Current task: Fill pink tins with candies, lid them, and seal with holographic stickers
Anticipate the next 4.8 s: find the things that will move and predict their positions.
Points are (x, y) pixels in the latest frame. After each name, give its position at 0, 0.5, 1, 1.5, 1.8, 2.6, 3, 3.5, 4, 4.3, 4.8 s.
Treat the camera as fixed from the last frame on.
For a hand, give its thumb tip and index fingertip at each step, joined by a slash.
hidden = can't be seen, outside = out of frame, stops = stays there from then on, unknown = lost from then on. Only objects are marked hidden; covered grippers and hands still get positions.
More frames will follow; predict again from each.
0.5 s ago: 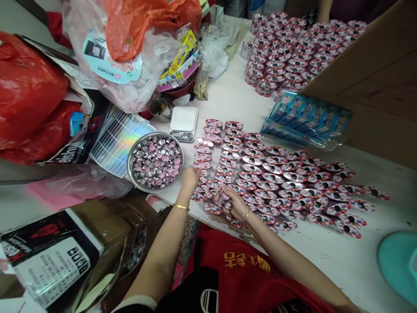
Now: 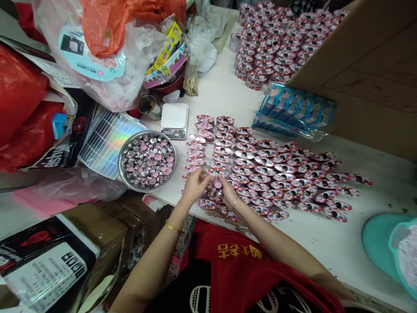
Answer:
handful of pink and silver candies: (216, 188) (209, 196) (207, 195) (211, 195) (211, 195) (209, 196) (211, 202) (211, 203) (210, 202) (211, 208) (215, 219)
left hand: (209, 176)/(207, 174) (204, 189)/(205, 188) (195, 186)/(198, 182) (191, 177)/(189, 179) (192, 177)/(187, 180) (193, 177)/(183, 176) (205, 193)/(203, 194) (195, 185)/(191, 189) (196, 185)/(191, 190) (207, 201)/(207, 198) (192, 192)/(188, 196)
right hand: (219, 173)/(212, 180) (207, 182)/(205, 187) (204, 185)/(203, 187) (207, 185)/(206, 187) (207, 184)/(205, 186) (204, 185)/(202, 186) (206, 188)/(205, 190) (208, 190)/(205, 192) (207, 187)/(201, 192) (207, 195)/(205, 203) (211, 210)/(206, 209)

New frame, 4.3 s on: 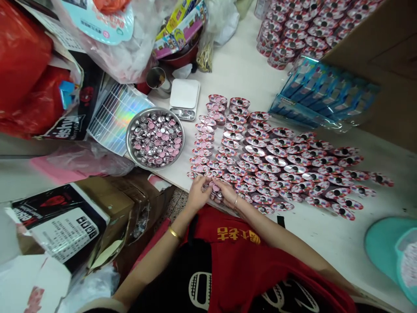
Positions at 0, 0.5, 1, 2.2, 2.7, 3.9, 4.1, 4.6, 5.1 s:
handful of pink and silver candies: (216, 191) (219, 202) (220, 201) (238, 216) (239, 214) (229, 195) (230, 196) (231, 192) (227, 184)
left hand: (212, 184)/(212, 182) (196, 175)/(192, 178) (208, 182)/(205, 181) (214, 186)/(210, 188) (233, 202)/(234, 200) (227, 188)/(226, 189) (214, 173)/(213, 174) (215, 172)/(210, 173) (216, 165)/(216, 165)
right hand: (212, 178)/(210, 185) (215, 193)/(211, 191) (217, 189)/(219, 195) (234, 203)/(230, 204) (235, 203)/(232, 202) (226, 184)/(228, 180) (226, 186)/(225, 188) (229, 183)/(227, 182) (227, 175)/(226, 177)

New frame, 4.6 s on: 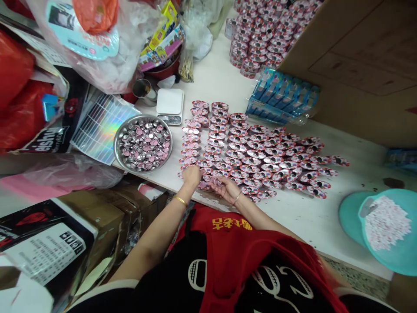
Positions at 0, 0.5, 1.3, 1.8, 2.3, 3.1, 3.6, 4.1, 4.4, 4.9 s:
handful of pink and silver candies: (219, 185) (215, 179) (220, 172) (223, 168) (222, 168) (222, 158) hidden hidden hidden hidden
left hand: (203, 170)/(200, 172) (204, 163)/(204, 163) (219, 170)/(219, 170) (210, 154)/(211, 154) (215, 156)/(214, 155) (212, 147)/(206, 149) (213, 143)/(213, 144) (217, 140)/(212, 142) (166, 144)/(169, 146) (163, 174)/(166, 178)
right hand: (216, 178)/(215, 177) (214, 171)/(214, 172) (221, 161)/(217, 166) (224, 162)/(222, 161) (222, 159)/(221, 164) (221, 153)/(223, 156) (224, 145)/(222, 152) (219, 146)/(219, 156) (162, 134)/(161, 132) (153, 152)/(149, 153)

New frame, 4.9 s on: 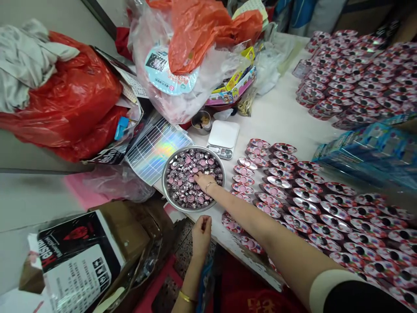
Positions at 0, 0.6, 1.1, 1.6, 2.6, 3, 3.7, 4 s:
handful of pink and silver candies: hidden (215, 184) (306, 213) (307, 208) (304, 195) (300, 198) (306, 193) (305, 191)
left hand: (212, 217)/(212, 220) (220, 191)/(214, 190) (280, 182)/(271, 184) (278, 176)/(273, 174) (282, 169)/(282, 168) (279, 166)/(267, 166) (283, 158)/(280, 158) (281, 158)/(272, 157)
right hand: (200, 182)/(195, 180) (214, 171)/(216, 174) (309, 201)/(300, 195) (310, 195)/(296, 190) (313, 180)/(298, 180) (303, 182)/(289, 182) (310, 181)/(303, 180) (312, 177)/(303, 184)

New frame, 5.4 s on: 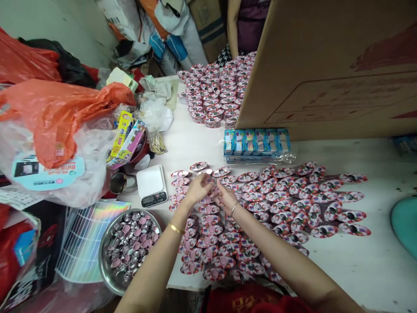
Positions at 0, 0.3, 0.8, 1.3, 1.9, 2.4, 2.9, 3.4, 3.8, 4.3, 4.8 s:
handful of pink and silver candies: (214, 191) (215, 196) (218, 196) (223, 190) hidden hidden hidden hidden hidden hidden hidden
handful of pink and silver candies: hidden hidden hidden hidden hidden hidden hidden (142, 250) (144, 257) (195, 265) (265, 235)
left hand: (213, 182)/(211, 181) (201, 170)/(201, 172) (200, 165)/(191, 164) (218, 179)/(218, 179) (224, 170)/(217, 171) (123, 272)/(125, 269) (146, 294)/(151, 288) (132, 272)/(132, 264) (136, 262)/(138, 254) (170, 247)/(172, 236) (224, 178)/(222, 178)
right hand: (217, 178)/(215, 190) (215, 174)/(207, 186) (221, 175)/(211, 184) (233, 173)/(219, 179) (234, 183)/(227, 192) (140, 252)/(136, 240) (138, 251)/(137, 246) (134, 240)/(137, 242) (136, 247)/(138, 247) (185, 253)/(186, 254) (260, 214)/(252, 225)

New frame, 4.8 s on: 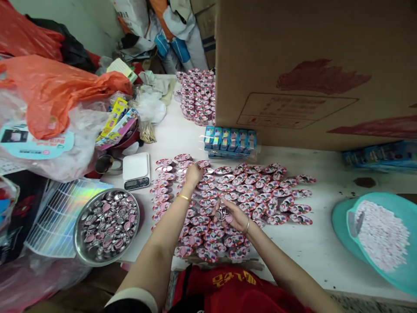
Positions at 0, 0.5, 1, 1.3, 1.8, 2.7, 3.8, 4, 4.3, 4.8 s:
handful of pink and silver candies: (224, 214) (222, 202) (220, 200) (218, 200) (203, 236) (206, 247) (222, 216) (223, 210) (221, 206) (222, 213)
left hand: (203, 170)/(202, 170) (209, 171)/(205, 170) (214, 183)/(208, 185) (200, 183)/(195, 182) outside (168, 237)/(169, 237) (206, 177)/(202, 181) (207, 178)/(200, 179) (207, 177)/(201, 177) (208, 190)/(208, 188)
right hand: (223, 196)/(216, 207) (224, 183)/(216, 195) (218, 183)/(214, 196) (215, 186)/(211, 197) (196, 222)/(197, 235) (198, 231)/(200, 244) (225, 196)/(214, 210) (226, 192)/(217, 208) (227, 188)/(217, 205) (219, 196)/(216, 202)

